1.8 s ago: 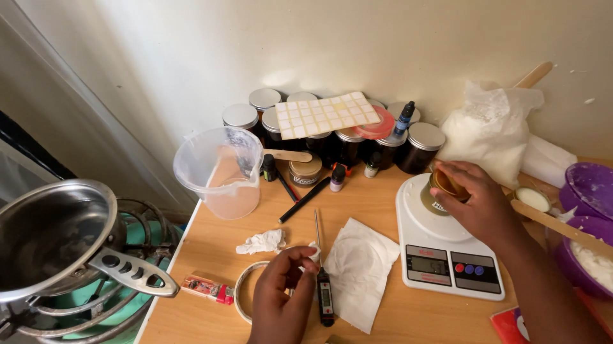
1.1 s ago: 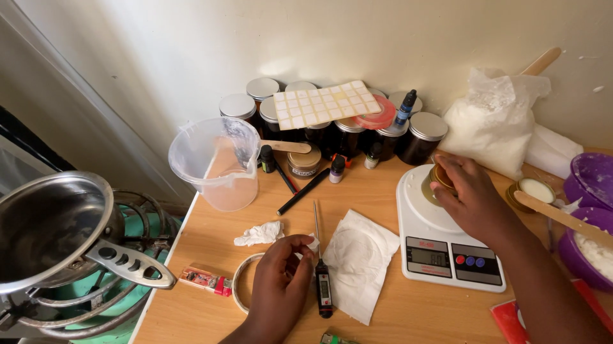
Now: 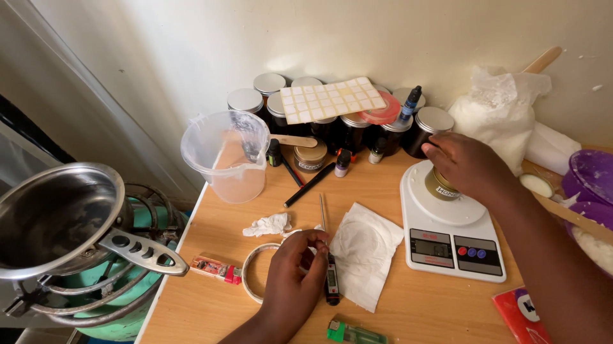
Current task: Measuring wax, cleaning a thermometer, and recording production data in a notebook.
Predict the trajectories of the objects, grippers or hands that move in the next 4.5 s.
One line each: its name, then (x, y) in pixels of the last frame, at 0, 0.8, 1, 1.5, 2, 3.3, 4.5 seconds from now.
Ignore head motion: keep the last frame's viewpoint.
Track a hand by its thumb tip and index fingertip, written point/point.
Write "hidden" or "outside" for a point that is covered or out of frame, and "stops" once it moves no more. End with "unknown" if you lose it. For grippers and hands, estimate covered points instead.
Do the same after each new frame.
small jar with gold lid: (443, 184) (437, 185) (436, 184) (436, 181) (460, 187) stops
white paper napkin: (364, 253) (364, 253) (364, 253) (364, 253) (364, 253) (368, 173) (371, 159)
small crumpled tissue piece: (305, 236) (302, 233) (302, 232) (306, 231) (315, 235) (311, 268) (311, 268)
left hand: (322, 248)/(329, 240) (322, 250)/(329, 244) (323, 248)/(329, 242) (326, 250)/(332, 241) (317, 243)/(322, 228) (385, 160)/(376, 156) (345, 162)/(364, 145)
right hand: (427, 146)/(436, 160) (416, 153)/(416, 154) (416, 154)/(415, 153) (415, 154)/(415, 158) (420, 155)/(423, 135) (402, 142)/(387, 126) (382, 221)/(359, 157)

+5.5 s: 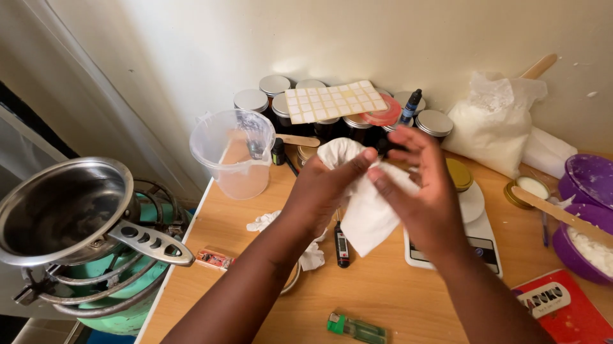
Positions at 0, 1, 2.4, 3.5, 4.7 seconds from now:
small jar with gold lid: (458, 177) (458, 177) (458, 177) (439, 179) (438, 178)
white paper napkin: (367, 199) (392, 181) (380, 212) (285, 244) (289, 245)
left hand: (375, 152)/(364, 173) (403, 215)/(405, 158) (386, 177)/(374, 161) (265, 229)/(265, 229) (272, 232)/(271, 233)
right hand: (372, 175)/(400, 133) (404, 164)/(391, 153) (381, 171)/(358, 161) (438, 191)/(425, 162) (441, 198)/(433, 168)

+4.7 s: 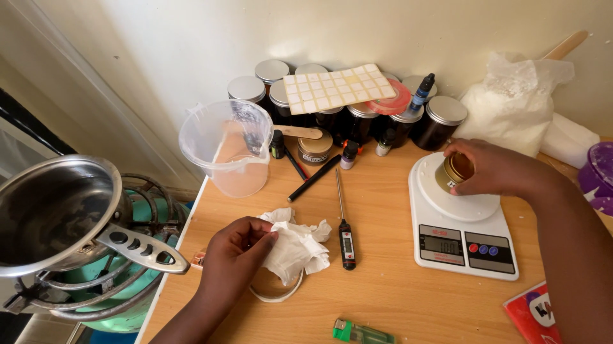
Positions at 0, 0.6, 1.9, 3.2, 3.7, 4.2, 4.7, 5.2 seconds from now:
small jar with gold lid: (453, 172) (443, 160) (368, 163) (377, 166) stops
white paper napkin: (292, 248) (295, 251) (296, 250) (242, 269) (276, 310) (267, 326) (306, 294) (320, 259)
crumpled white tissue: (278, 215) (278, 215) (278, 215) (278, 215) (264, 230) (281, 230) (384, 186) (353, 198)
black digital probe thermometer: (347, 243) (347, 243) (347, 243) (347, 243) (347, 243) (347, 243) (347, 243) (318, 210)
left hand: (274, 233)/(273, 234) (279, 236)/(279, 237) (279, 233)/(279, 234) (233, 249)/(253, 254) (305, 306)/(286, 277) (283, 303)/(278, 293) (335, 270)/(305, 266) (322, 227)/(303, 231)
right hand: (454, 193)/(446, 160) (441, 180)/(436, 148) (365, 183)/(361, 154) (320, 223)/(299, 215) (277, 234)/(267, 224) (298, 237)/(281, 221) (383, 195)/(383, 175) (368, 208)/(355, 204)

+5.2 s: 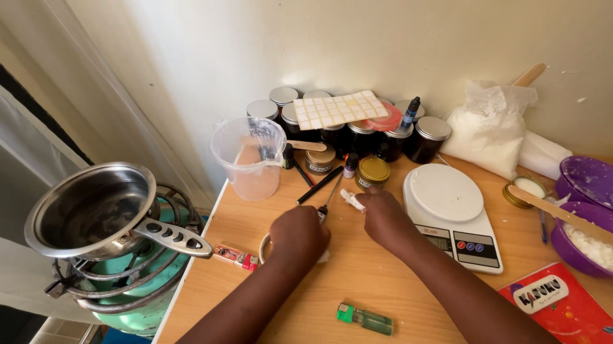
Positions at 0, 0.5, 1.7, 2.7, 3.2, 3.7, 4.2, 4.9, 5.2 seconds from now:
white paper napkin: (323, 253) (313, 241) (323, 274) (333, 297) (331, 304) (331, 307) (331, 309) (331, 312) (331, 316)
crumpled white tissue: (352, 200) (357, 259) (405, 331) (416, 316) (407, 303) (461, 282) (486, 281) (513, 260) (506, 230)
green lighter: (365, 318) (365, 318) (334, 245) stops
left hand: (325, 223)/(308, 229) (319, 217)/(299, 213) (326, 257)/(313, 258) (350, 280)/(341, 250) (350, 283)/(340, 256) (352, 286)/(342, 260) (353, 284)/(342, 261) stops
right hand: (366, 210)/(354, 207) (378, 249)/(359, 256) (405, 311)/(398, 335) (467, 325)/(452, 300) (416, 337)/(397, 309) (483, 321)/(453, 291) (505, 326)/(478, 289) (526, 303)/(500, 273) (531, 267)/(489, 240)

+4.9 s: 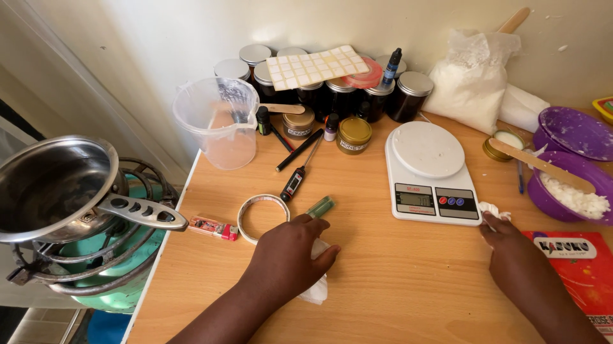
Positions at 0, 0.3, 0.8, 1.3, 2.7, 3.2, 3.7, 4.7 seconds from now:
white paper napkin: (316, 275) (317, 278) (320, 244) (329, 229) (257, 162) (257, 178) (267, 181) (268, 189)
crumpled white tissue: (492, 212) (486, 185) (497, 167) (491, 177) stops
green lighter: (320, 207) (318, 208) (297, 199) stops
left hand: (336, 249)/(326, 228) (335, 249)/(325, 229) (323, 221)/(320, 217) (324, 218)/(317, 198) (241, 170)/(244, 164) (238, 171)/(234, 168) (257, 186)/(249, 171) (272, 187)/(273, 168)
right hand: (503, 251)/(479, 226) (509, 218)/(470, 195) (505, 197)/(481, 174) (326, 243)/(321, 227) unknown

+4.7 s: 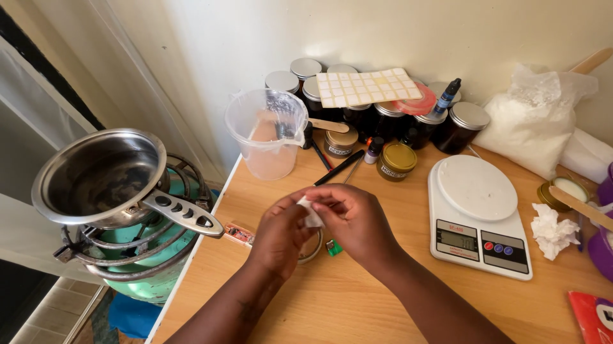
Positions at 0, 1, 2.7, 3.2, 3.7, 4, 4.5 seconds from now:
white paper napkin: (310, 212) (309, 193) (289, 184) stops
green lighter: (334, 247) (334, 247) (354, 235) (340, 221) (335, 224) stops
red exercise book: (594, 318) (594, 318) (594, 318) (494, 272) (439, 247) (368, 244) (369, 242)
left hand: (312, 209)/(315, 189) (302, 200)/(295, 193) (353, 265)/(355, 246) (347, 265)/(343, 249) (348, 226)/(372, 243) (343, 240)/(350, 236) (342, 224)/(346, 232)
right hand: (313, 209)/(306, 192) (323, 202)/(318, 183) unknown

